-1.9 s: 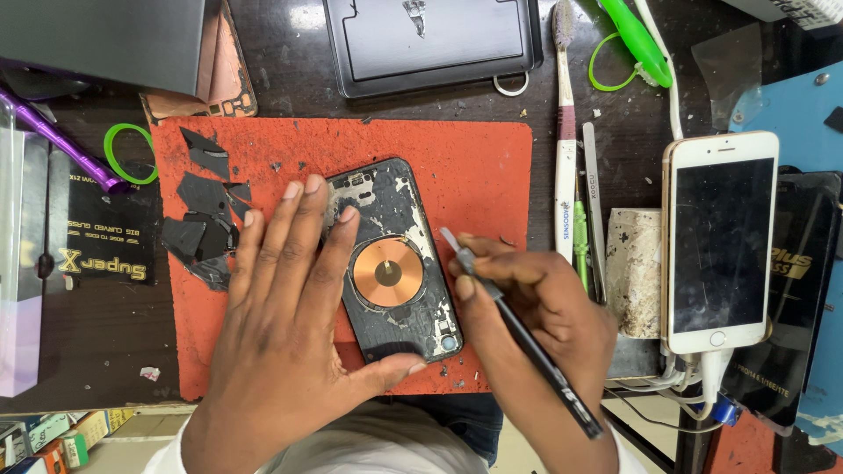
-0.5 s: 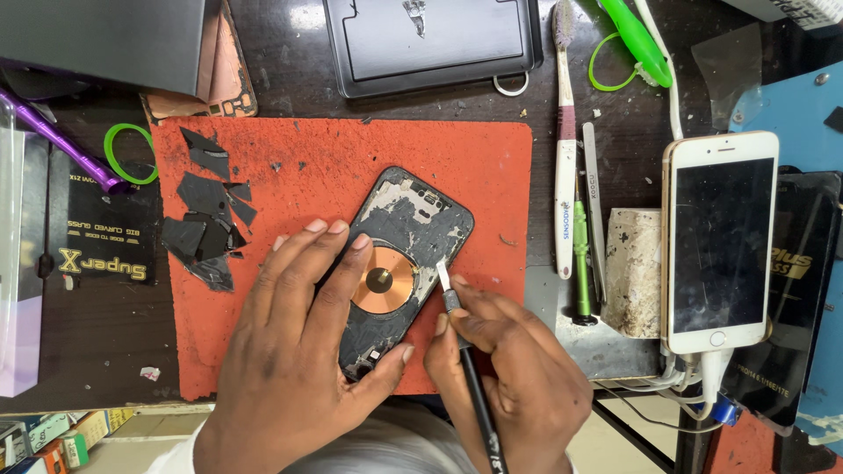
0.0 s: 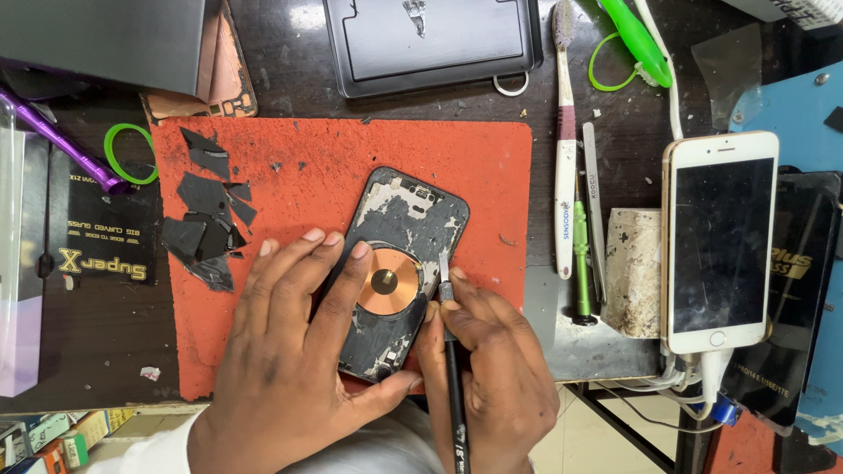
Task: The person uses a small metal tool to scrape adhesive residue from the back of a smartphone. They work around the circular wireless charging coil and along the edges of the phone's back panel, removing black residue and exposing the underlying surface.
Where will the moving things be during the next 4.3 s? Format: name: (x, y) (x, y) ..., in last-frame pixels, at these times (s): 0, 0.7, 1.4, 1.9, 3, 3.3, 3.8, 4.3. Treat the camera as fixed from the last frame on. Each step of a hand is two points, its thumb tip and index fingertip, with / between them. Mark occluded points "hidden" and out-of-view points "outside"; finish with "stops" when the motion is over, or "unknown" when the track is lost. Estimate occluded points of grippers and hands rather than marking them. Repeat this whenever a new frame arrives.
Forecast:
black smartphone with exposed copper charging coil: (389, 276) (392, 280) (393, 282) (394, 282) (398, 283) (402, 285) (405, 288) (408, 289)
left hand: (412, 381)/(364, 248) (409, 405)/(372, 266) (419, 400)/(375, 266) (418, 399)/(379, 263) (404, 398)/(380, 264) (414, 405)/(387, 265) (408, 399)/(402, 214) (421, 403)/(363, 208)
right hand: (431, 302)/(451, 307) (435, 312)/(462, 303) (438, 311)/(464, 303) (435, 321)/(465, 319) (436, 306)/(462, 309) (438, 298)/(464, 301) (440, 315)/(460, 322) (446, 296)/(464, 301)

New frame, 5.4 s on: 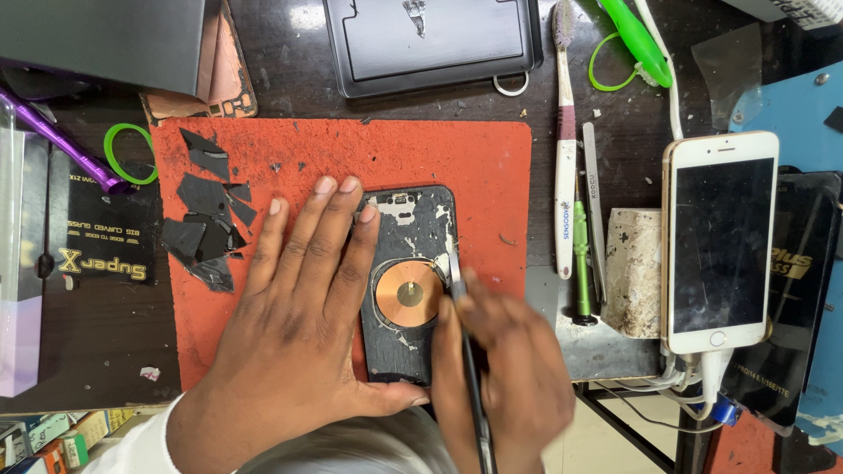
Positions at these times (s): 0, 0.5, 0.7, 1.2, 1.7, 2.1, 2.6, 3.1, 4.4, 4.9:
black-handled metal scraper knife: (470, 369) (470, 366) (471, 367) (467, 337) (471, 359) (477, 346) (476, 351) (473, 342) (485, 356) (476, 330)
right hand: (443, 315)/(462, 314) (444, 291)/(464, 297) (444, 295)/(464, 300) (438, 280)/(462, 287) (444, 287)/(468, 296) (444, 287)/(469, 292) (445, 286)/(471, 294) (440, 283)/(465, 289) (455, 299)/(475, 293) (448, 277)/(473, 277)

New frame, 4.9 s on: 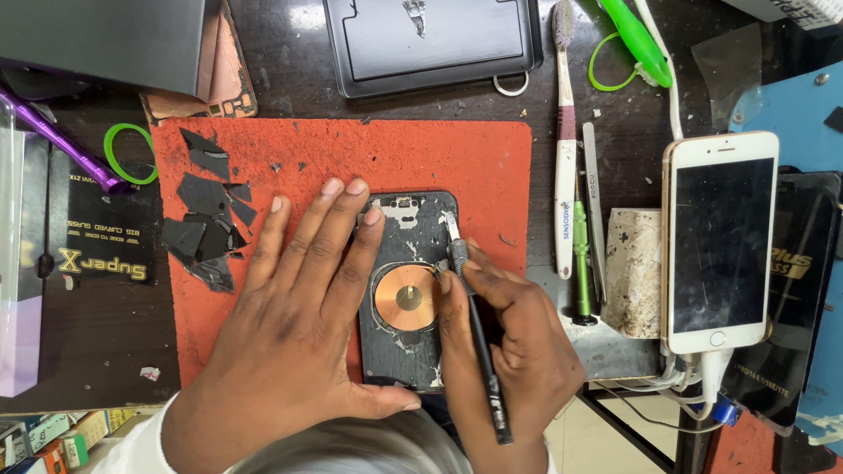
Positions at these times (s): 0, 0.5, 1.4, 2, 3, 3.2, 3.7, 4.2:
black-handled metal scraper knife: (477, 329) (471, 322) (477, 323) (492, 337) (570, 281) (560, 264) (571, 245) (573, 234)
right hand: (449, 276)/(473, 276) (442, 276)/(466, 277) (444, 268)/(467, 273) (455, 283)/(477, 282) (472, 232)/(480, 212) (466, 229)/(478, 201) (471, 232)/(493, 220) (476, 232)/(486, 221)

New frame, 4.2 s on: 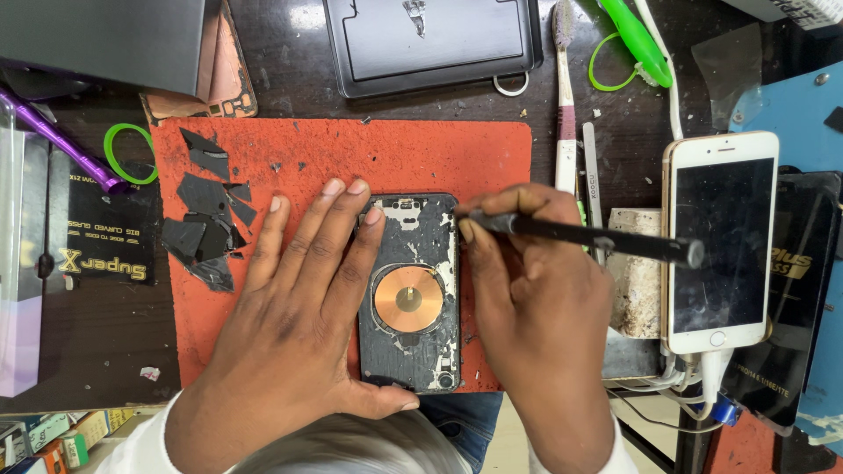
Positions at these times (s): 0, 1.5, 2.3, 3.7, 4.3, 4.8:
black-handled metal scraper knife: (573, 234) (554, 373) (538, 401) (520, 436) (517, 447) (537, 466)
left hand: (420, 415)/(368, 209) (418, 413)/(366, 211) (420, 416)/(365, 212) (421, 415)/(364, 212) (420, 418)/(365, 212) (441, 446)/(441, 304)
right hand: (476, 232)/(486, 221) (470, 326)/(489, 307) (473, 361)/(498, 351) (473, 395)/(496, 394) (483, 418)/(486, 416) (512, 465)/(516, 453)

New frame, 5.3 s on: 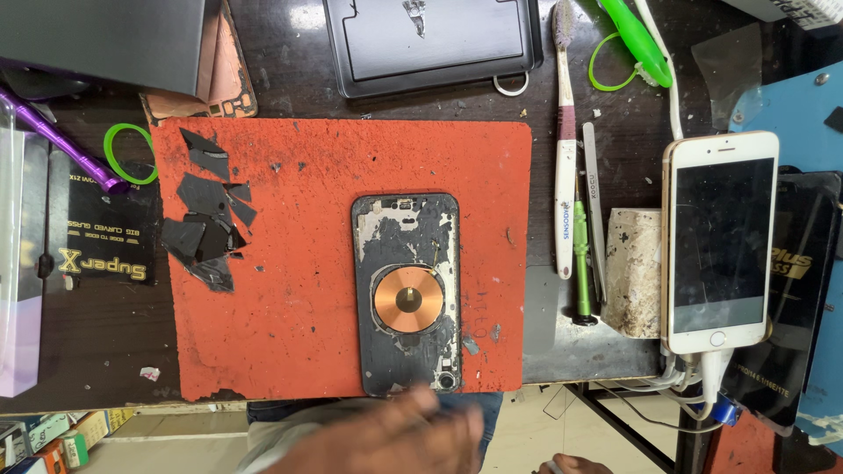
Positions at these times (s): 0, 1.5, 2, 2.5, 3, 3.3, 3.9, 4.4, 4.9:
black smartphone with exposed copper charging coil: (407, 295) (392, 310) (390, 311) (394, 327) (393, 327) (393, 326) (387, 314) (378, 297) (378, 297)
black-handled metal scraper knife: (558, 470) (476, 441) (486, 423) (475, 407) (480, 405) (493, 409) (473, 410) (495, 418) (490, 423)
left hand: (435, 454)/(457, 446) (366, 386)/(377, 283) (404, 367)/(382, 273) (421, 377)/(423, 280) (423, 380)/(425, 279) (418, 378)/(425, 275) (403, 371)/(409, 268) (435, 361)/(424, 254) (444, 340)/(420, 249)
right hand: outside/(529, 470) (460, 396)/(459, 375) (464, 386)/(494, 390) (455, 369)/(487, 374) (456, 362)/(485, 372) (464, 366)/(493, 374) (455, 359)/(482, 370) (471, 380)/(500, 374) (464, 379)/(494, 384)

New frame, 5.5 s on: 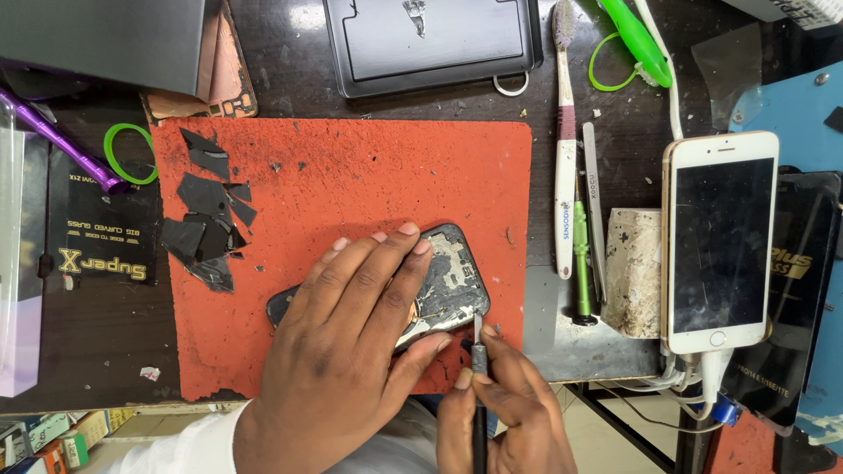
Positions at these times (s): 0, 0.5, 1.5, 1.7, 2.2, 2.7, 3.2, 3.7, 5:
black-handled metal scraper knife: (479, 424) (482, 420) (501, 422) (507, 423) (513, 431) (496, 429) (481, 424) (496, 423) (484, 418)
left hand: (445, 341)/(421, 248) (445, 343)/(420, 246) (436, 347)/(415, 244) (433, 350)/(412, 242) (429, 353)/(418, 246) (430, 350)/(418, 240) (430, 346)/(414, 237) (429, 358)/(408, 239) (404, 350)/(369, 243)
right hand: (456, 368)/(481, 373) (459, 371)/(486, 380) (478, 384)/(494, 375) (477, 382)/(499, 380) (475, 375)/(495, 381) (462, 390)/(476, 377) (454, 374)/(472, 359) (460, 384)/(480, 371) (455, 367)/(474, 369)

